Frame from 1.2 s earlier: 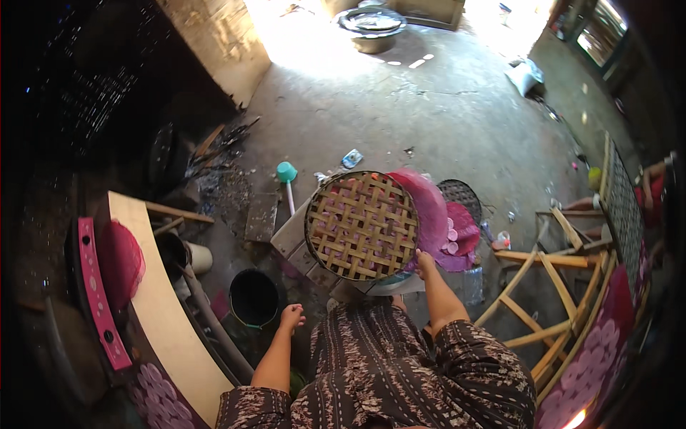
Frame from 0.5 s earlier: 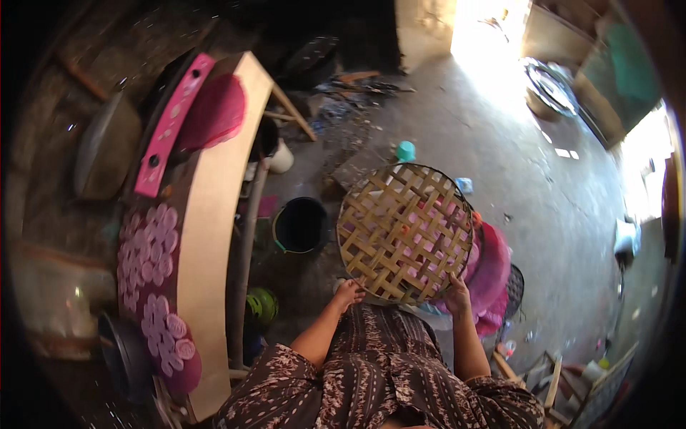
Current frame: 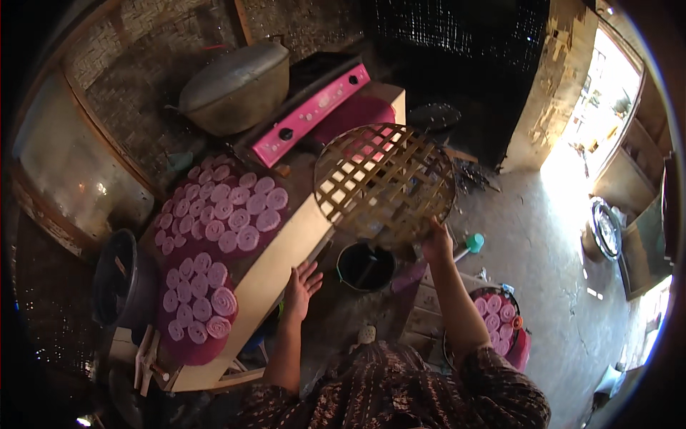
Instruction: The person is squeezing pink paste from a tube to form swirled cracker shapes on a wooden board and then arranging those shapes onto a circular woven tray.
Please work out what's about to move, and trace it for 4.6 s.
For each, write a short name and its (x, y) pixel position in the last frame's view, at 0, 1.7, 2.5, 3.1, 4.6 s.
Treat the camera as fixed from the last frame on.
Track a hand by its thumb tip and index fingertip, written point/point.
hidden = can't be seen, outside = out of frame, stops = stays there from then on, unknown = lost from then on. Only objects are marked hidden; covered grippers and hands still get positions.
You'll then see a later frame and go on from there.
light woven bamboo tray: (384, 184) (386, 116) stops
small orange cup: (517, 322) (529, 297) (508, 344) hidden hidden
small red-orange cup: hidden (470, 290) (469, 311) (429, 332) (255, 249)
left hand: (293, 269)/(309, 262) (452, 308)/(461, 289) (453, 324)/(458, 304) (438, 331)/(436, 318) (448, 296)/(447, 288)
right hand: (434, 218)/(433, 214) (501, 315)/(516, 307) (469, 357)/(475, 353) (421, 334)/(430, 307) (482, 348)/(483, 348)

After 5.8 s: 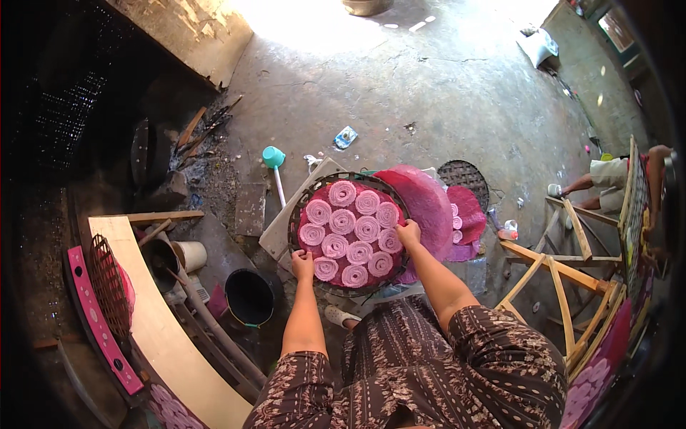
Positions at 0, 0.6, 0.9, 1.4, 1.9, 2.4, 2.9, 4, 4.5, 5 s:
dark woven round tray: (349, 233) (349, 233) (349, 233) (349, 233) (349, 233) (352, 237) (360, 262) (143, 279) (129, 300) (129, 300)
red mesh sheet with pink swirls: (350, 234) (351, 235) (459, 287) (571, 399) (583, 396) (583, 396) hidden hidden hidden hidden
left hand: (310, 250)/(303, 252) (309, 241)/(304, 240) (375, 256)/(370, 254) (578, 362)/(586, 348) (315, 290)/(315, 287) (306, 366)/(306, 363) (332, 364)/(332, 360) (349, 393)/(354, 391) (333, 389)/(337, 387) (314, 377)/(319, 376)
right hand: (397, 226)/(402, 222) (396, 225)/(395, 220) (488, 274)/(488, 265) unknown

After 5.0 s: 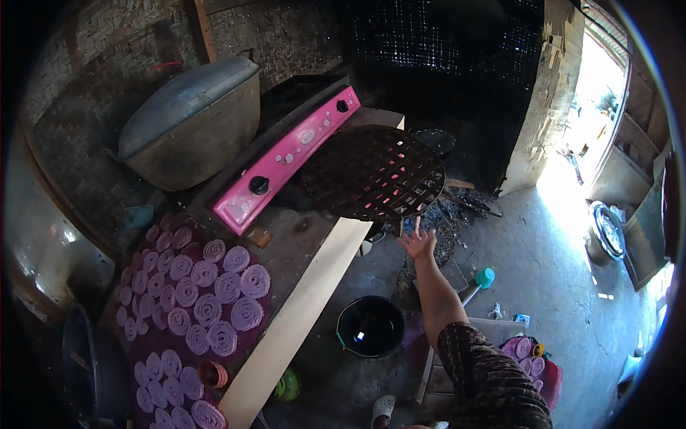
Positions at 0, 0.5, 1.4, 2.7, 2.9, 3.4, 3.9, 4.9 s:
pink dough strand swirl: (402, 226) (419, 217) (418, 248) (442, 419) (427, 422) (395, 405) (381, 382) (398, 409)
left hand: (333, 410)/(332, 411) (368, 322)/(373, 311) (362, 196)/(373, 197) (449, 376)/(495, 371) (424, 385)/(480, 381) (375, 386)/(415, 369) (342, 381)/(380, 350) (371, 372)/(412, 346)
right hand: (434, 229)/(419, 231) (425, 205)/(422, 208) (422, 234)/(422, 233) outside outside outside/(441, 414) (434, 424)/(429, 419) outside

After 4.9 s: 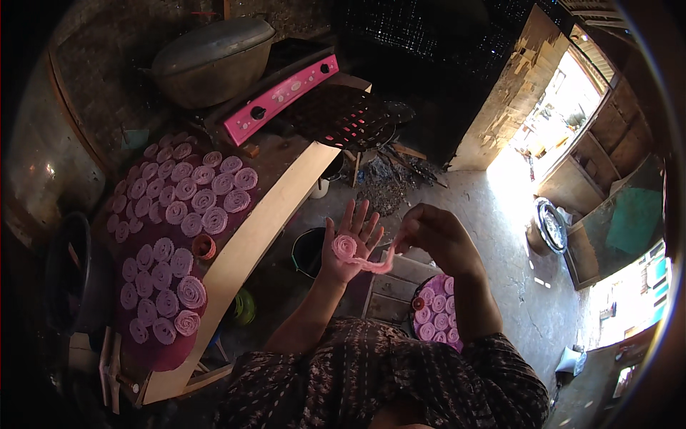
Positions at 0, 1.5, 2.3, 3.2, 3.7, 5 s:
pink dough strand swirl: (346, 248) (340, 265) (351, 270) (422, 266) (484, 297) outside
left hand: (328, 217)/(354, 201) (324, 231)/(354, 214) (340, 232)/(374, 218) (430, 234)/(454, 241) (501, 274)/(511, 287) (584, 366)/(611, 355)
right hand: (410, 226)/(402, 231) (372, 275)/(369, 264) (374, 269)/(377, 254) (440, 276)/(441, 266) (490, 309)/(491, 301) outside

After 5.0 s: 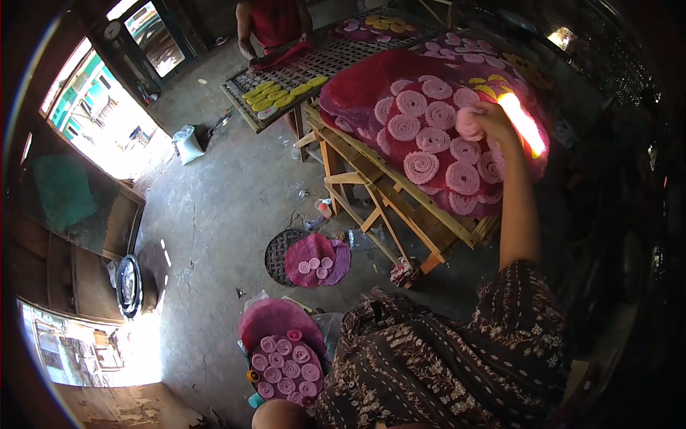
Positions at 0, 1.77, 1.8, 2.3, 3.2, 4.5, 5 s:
small yellow cup: (253, 375) (253, 375) (253, 375) (259, 363) (304, 339) outside outside
small reddish-brown cup: hidden (320, 398) (320, 398) (332, 384) (345, 382) hidden hidden
left hand: outside (326, 400)/(318, 408) (332, 398)/(324, 406) (338, 392)/(341, 392) (349, 387)/(350, 389) outside outside
right hand: (468, 114)/(468, 106) (300, 331)/(299, 328) (294, 331)/(293, 328) (269, 345)/(269, 343) (314, 321)/(314, 320) (367, 412)/(365, 409) (349, 354)/(350, 348)

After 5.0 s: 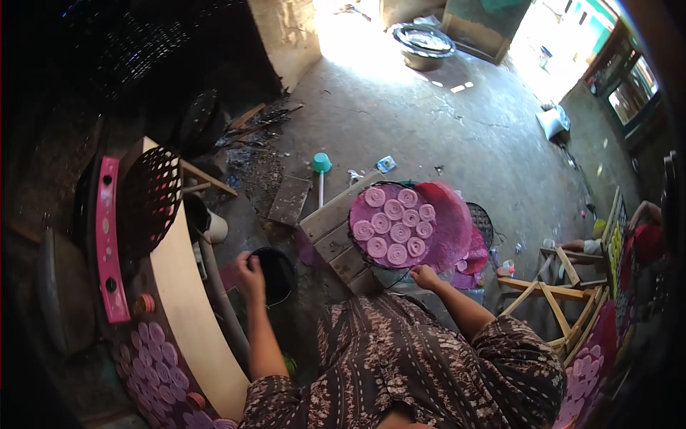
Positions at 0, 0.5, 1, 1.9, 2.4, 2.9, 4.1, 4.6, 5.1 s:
pink mesh sheet with pink swirls: (392, 225) (388, 218) (390, 213) (484, 258) (583, 366) (554, 375) (573, 375) stops
dark woven round tray: hidden hidden hidden (430, 202) (430, 202) hidden (385, 211) (390, 212) (379, 207)
left hand: (255, 258)/(248, 254) (341, 213)/(331, 208) (342, 205)/(341, 204) (453, 208)/(450, 206) (596, 302)/(597, 300) (556, 291)/(562, 285) (380, 238)/(379, 237) (361, 246)/(358, 249) (342, 224)/(344, 233)
right hand: (410, 274)/(412, 274) (428, 224)/(430, 225) (426, 215)/(427, 215) (510, 277)/(512, 275) (581, 405)/(583, 404) (554, 414)/(553, 413) (526, 349)/(528, 344) (504, 368)/(505, 364) (492, 346)/(493, 343)

